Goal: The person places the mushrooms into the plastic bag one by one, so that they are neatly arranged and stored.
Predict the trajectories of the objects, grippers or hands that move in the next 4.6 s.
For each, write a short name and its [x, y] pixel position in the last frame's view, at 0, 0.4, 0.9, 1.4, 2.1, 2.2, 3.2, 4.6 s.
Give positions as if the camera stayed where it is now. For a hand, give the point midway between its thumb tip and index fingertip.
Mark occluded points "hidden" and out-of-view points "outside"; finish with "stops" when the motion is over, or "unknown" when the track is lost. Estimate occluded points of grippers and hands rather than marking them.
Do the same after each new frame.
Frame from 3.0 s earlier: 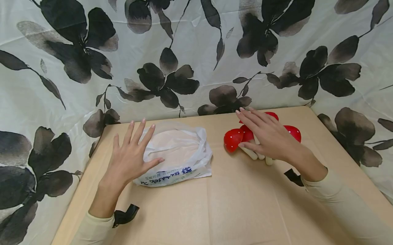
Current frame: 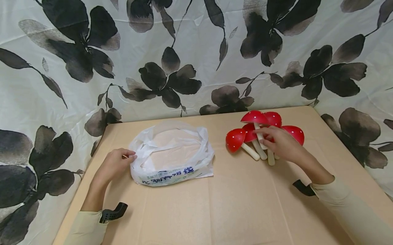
red-capped toy mushroom: [255, 124] [255, 119] [249, 117] [244, 113] [236, 117] [236, 117] [191, 117] [161, 127]
right hand: [257, 139] [257, 135] [251, 131] [247, 124] [242, 126] [240, 127] [196, 125] [161, 129]

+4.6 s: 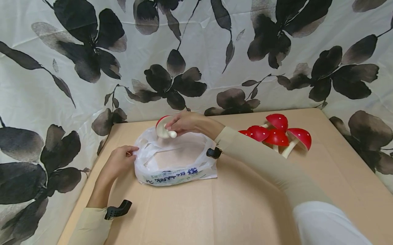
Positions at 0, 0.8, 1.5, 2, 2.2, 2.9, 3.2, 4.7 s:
red-capped toy mushroom: [165, 128] [155, 132] [153, 136] [154, 142] [154, 143] [156, 144] [158, 141] [160, 143]
right hand: [165, 129] [152, 138] [150, 145] [151, 153] [151, 155] [159, 156] [162, 151] [172, 149]

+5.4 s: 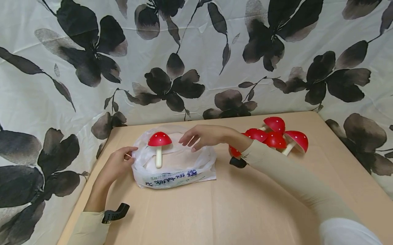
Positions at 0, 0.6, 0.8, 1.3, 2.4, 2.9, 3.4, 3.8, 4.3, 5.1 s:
red-capped toy mushroom: [236, 150] [236, 150] [236, 150] [236, 150] [236, 150] [242, 146] [240, 146] [239, 147] [235, 148] [227, 146]
right hand: [184, 149] [202, 142] [211, 140] [228, 143] [252, 153] [254, 159] [249, 164] [245, 163] [239, 164] [234, 160]

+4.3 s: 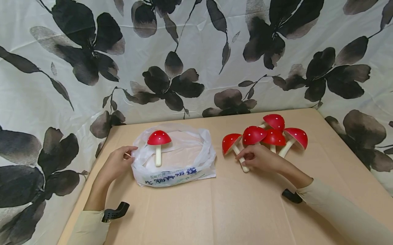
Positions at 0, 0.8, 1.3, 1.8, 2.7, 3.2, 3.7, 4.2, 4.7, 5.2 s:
red-capped toy mushroom: [235, 148] [227, 146] [233, 145] [229, 146] [224, 134] [209, 130] [195, 130] [186, 129] [182, 128] [181, 134]
right hand: [238, 163] [234, 158] [234, 158] [234, 157] [228, 143] [213, 140] [200, 139] [190, 137] [185, 137] [181, 143]

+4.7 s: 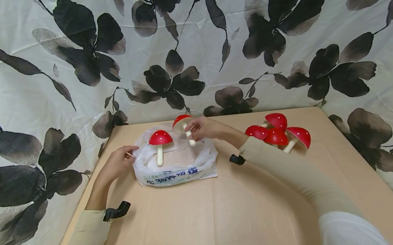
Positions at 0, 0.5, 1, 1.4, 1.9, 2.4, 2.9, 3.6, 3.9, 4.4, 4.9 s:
red-capped toy mushroom: [184, 127] [182, 133] [176, 135] [177, 135] [178, 138] stops
right hand: [186, 135] [182, 141] [176, 144] [177, 144] [174, 149] [180, 150] [187, 143] [181, 132] [180, 133] [184, 133] [190, 131]

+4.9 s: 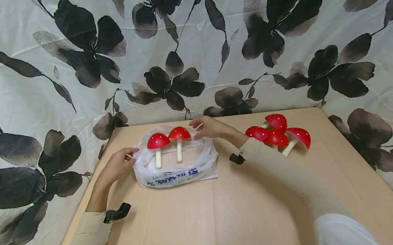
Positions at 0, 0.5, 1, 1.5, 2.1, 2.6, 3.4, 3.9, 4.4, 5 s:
red-capped toy mushroom: [258, 135] [258, 135] [258, 135] [258, 135] [258, 135] [258, 135] [255, 139] [253, 141] [249, 143] [241, 144]
right hand: [190, 132] [199, 131] [217, 136] [236, 138] [255, 144] [262, 148] [260, 154] [257, 155] [255, 157] [249, 155]

